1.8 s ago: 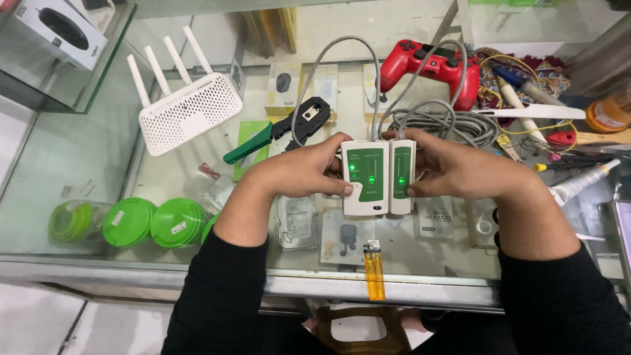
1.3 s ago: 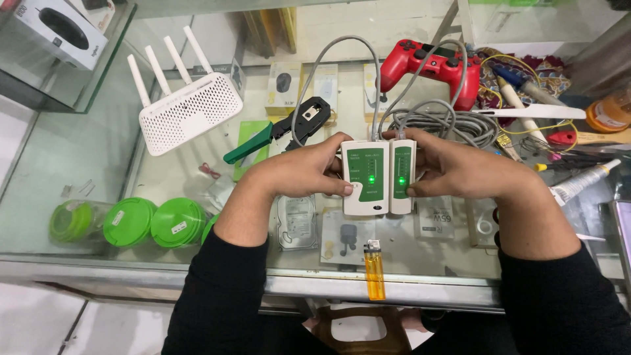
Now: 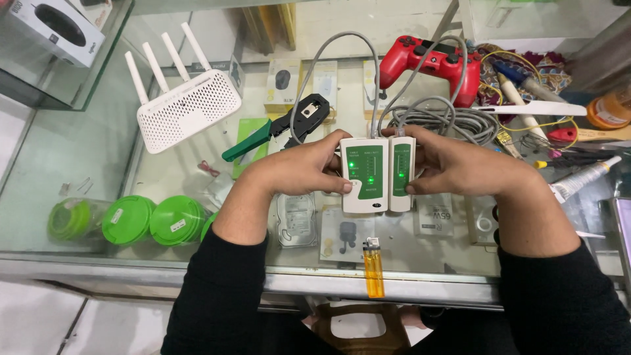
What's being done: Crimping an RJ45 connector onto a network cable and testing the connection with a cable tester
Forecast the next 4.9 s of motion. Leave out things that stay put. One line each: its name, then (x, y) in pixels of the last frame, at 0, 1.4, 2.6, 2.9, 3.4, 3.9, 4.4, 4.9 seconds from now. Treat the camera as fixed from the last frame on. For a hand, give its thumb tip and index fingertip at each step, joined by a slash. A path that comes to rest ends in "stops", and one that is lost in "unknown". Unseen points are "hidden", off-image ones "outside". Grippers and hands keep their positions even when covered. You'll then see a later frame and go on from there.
white and green cable tester: (378, 175) (377, 174) (378, 128) (375, 132) (345, 153) (343, 163) (365, 160) (360, 172)
grey network cable: (444, 120) (444, 120) (444, 120) (444, 120) (444, 120) (444, 120) (464, 138) (461, 135)
left hand: (349, 190)/(358, 156) (349, 191)/(357, 155) (343, 135)/(342, 84) (343, 137)/(344, 89) (336, 157)/(322, 109) (307, 167)/(281, 159) (372, 144)/(360, 136) (363, 156)/(351, 145)
right hand: (409, 189)/(381, 137) (410, 190)/(381, 138) (403, 152)/(405, 84) (399, 155)/(398, 90) (404, 152)/(382, 106) (367, 172)/(368, 136) (367, 165)/(372, 130) (363, 171)/(362, 139)

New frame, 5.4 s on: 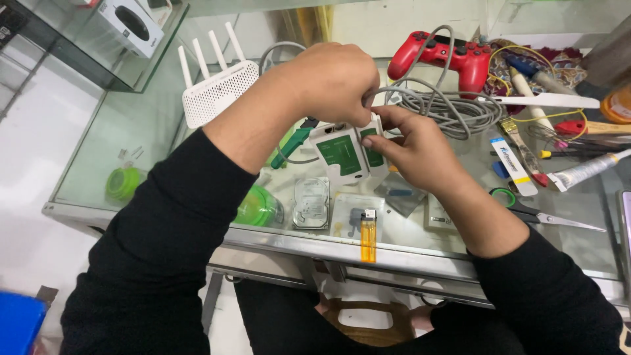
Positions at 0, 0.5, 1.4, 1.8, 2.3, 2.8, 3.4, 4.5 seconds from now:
white and green cable tester: (349, 151) (345, 148) (345, 148) (356, 138) (370, 164) (401, 174) (404, 156) (401, 171)
grey network cable: (444, 108) (442, 108) (445, 110) (447, 109) (439, 108) (440, 106) (444, 95) (444, 99)
left hand: (358, 118)/(350, 114) (358, 116)/(352, 113) (355, 132)/(351, 121) (332, 115)/(309, 130) (345, 128)/(348, 127) (373, 150)/(363, 149) (353, 118)/(353, 122) (397, 133)/(379, 138)
right hand: (365, 140)/(363, 116) (360, 144)/(364, 115) (358, 143)/(358, 126) (368, 138)/(370, 118) (361, 155)/(369, 130) (383, 159)/(382, 144) (390, 155)/(394, 139) (382, 161)/(400, 149)

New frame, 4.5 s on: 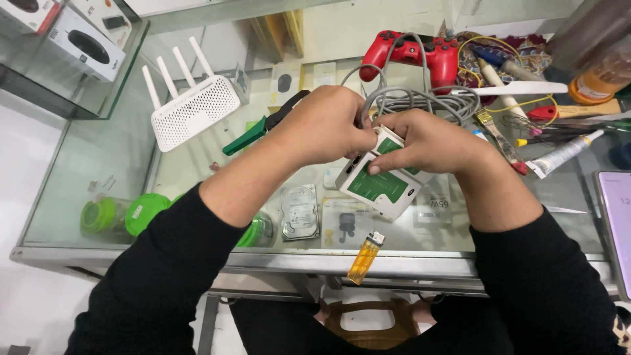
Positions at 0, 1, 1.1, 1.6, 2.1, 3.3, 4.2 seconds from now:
white and green cable tester: (385, 177) (387, 179) (387, 178) (366, 164) (338, 181) (341, 173) (341, 173)
grey network cable: (419, 103) (426, 101) (426, 100) (430, 103) (415, 102) (392, 92) (415, 114)
left hand: (376, 141)/(358, 148) (374, 148)/(357, 159) (372, 143)/(354, 154) (356, 83)/(349, 95) (394, 12)/outside outside (279, 34)/(289, 15)
right hand: (364, 170)/(380, 155) (369, 180)/(381, 159) (372, 177)/(380, 158) (356, 142)/(362, 116) (343, 152)/(355, 145) outside unknown

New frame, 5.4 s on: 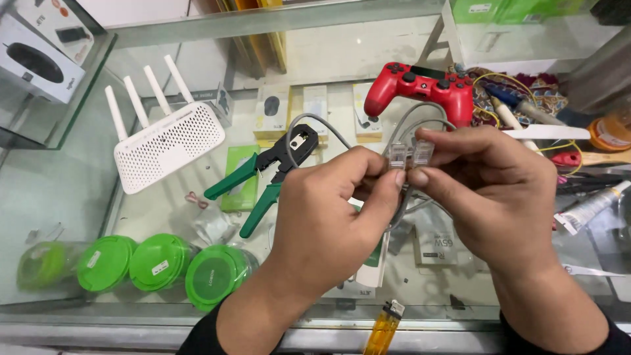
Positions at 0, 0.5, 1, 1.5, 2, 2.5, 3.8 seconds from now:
left hand: (397, 176)/(389, 186) (394, 175)/(384, 189) (401, 175)/(391, 185) (395, 173)/(384, 188) (397, 173)/(385, 189) (391, 170)/(378, 187) (390, 173)/(373, 190)
right hand: (413, 175)/(428, 136) (410, 176)/(420, 136) (420, 172)/(441, 135) (414, 167)/(421, 137) (413, 165)/(421, 136) (406, 161)/(415, 133) (407, 162)/(418, 134)

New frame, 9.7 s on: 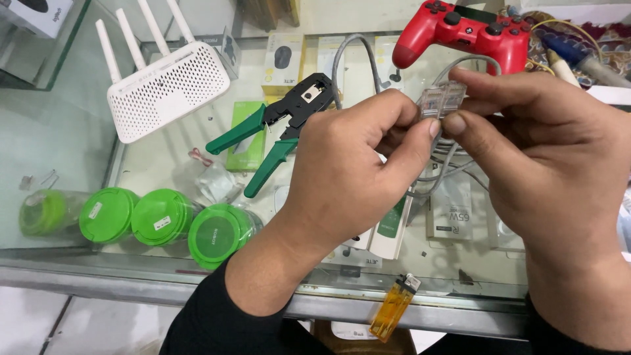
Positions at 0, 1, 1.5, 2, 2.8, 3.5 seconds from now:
grey network cable: (443, 136) (512, 173) (503, 156) (484, 160) (488, 162) (496, 161)
left hand: (429, 126)/(402, 148) (494, 179)/(502, 118) (497, 131)/(494, 110) (485, 152)/(476, 120) (484, 145)/(473, 128) (485, 171)/(465, 164)
right hand: (447, 116)/(467, 79) (506, 138)/(556, 89) (501, 139)/(515, 104) (495, 151)/(496, 121) (501, 144)/(506, 115) (510, 160)/(493, 134)

